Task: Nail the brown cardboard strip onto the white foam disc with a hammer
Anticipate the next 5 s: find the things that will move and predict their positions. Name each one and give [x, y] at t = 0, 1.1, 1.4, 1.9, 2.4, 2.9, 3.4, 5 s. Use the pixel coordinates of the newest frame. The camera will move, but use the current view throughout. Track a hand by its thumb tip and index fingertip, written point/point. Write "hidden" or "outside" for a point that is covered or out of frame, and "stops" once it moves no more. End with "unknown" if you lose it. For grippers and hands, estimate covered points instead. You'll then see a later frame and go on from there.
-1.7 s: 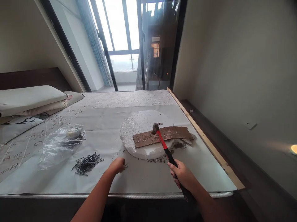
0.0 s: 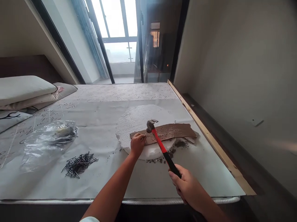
red and black claw hammer: [166, 155] [158, 159] [164, 154] [163, 155] [165, 154] [167, 153] [166, 152] [165, 156]
small metal nail: [145, 137] [143, 138] [135, 150] [118, 173] [131, 156] [145, 138] stops
left hand: [146, 137]/[147, 138] [144, 140]/[146, 142] [127, 137]/[131, 132] [117, 164]/[116, 165] [124, 171]/[119, 171] [145, 138]/[146, 140] [147, 135]/[148, 135] [146, 138]/[148, 140]
right hand: [167, 171]/[169, 177] [160, 176]/[165, 181] [164, 173]/[166, 177] [163, 171]/[166, 174] [164, 169]/[168, 173] [166, 168]/[169, 172] [167, 168]/[168, 172] [167, 175]/[169, 180]

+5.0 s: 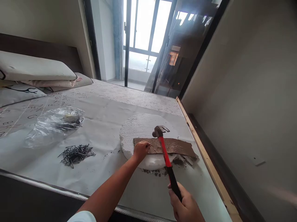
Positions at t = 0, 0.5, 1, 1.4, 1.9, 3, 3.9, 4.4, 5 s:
red and black claw hammer: [169, 167] [163, 169] [162, 169] [141, 190] [141, 188] [143, 184] stops
small metal nail: [150, 146] [150, 147] hidden hidden hidden hidden hidden hidden [145, 140]
left hand: [150, 146]/[151, 147] [139, 139]/[142, 135] [126, 139]/[130, 136] [110, 136]/[112, 133] [130, 154]/[135, 150] [140, 150]/[140, 142] stops
right hand: [168, 187]/[166, 193] [163, 187]/[165, 195] [160, 189]/[162, 193] [161, 210]/[154, 202] [155, 199]/[155, 192] [152, 148]/[152, 149] [147, 149]/[149, 147] unknown

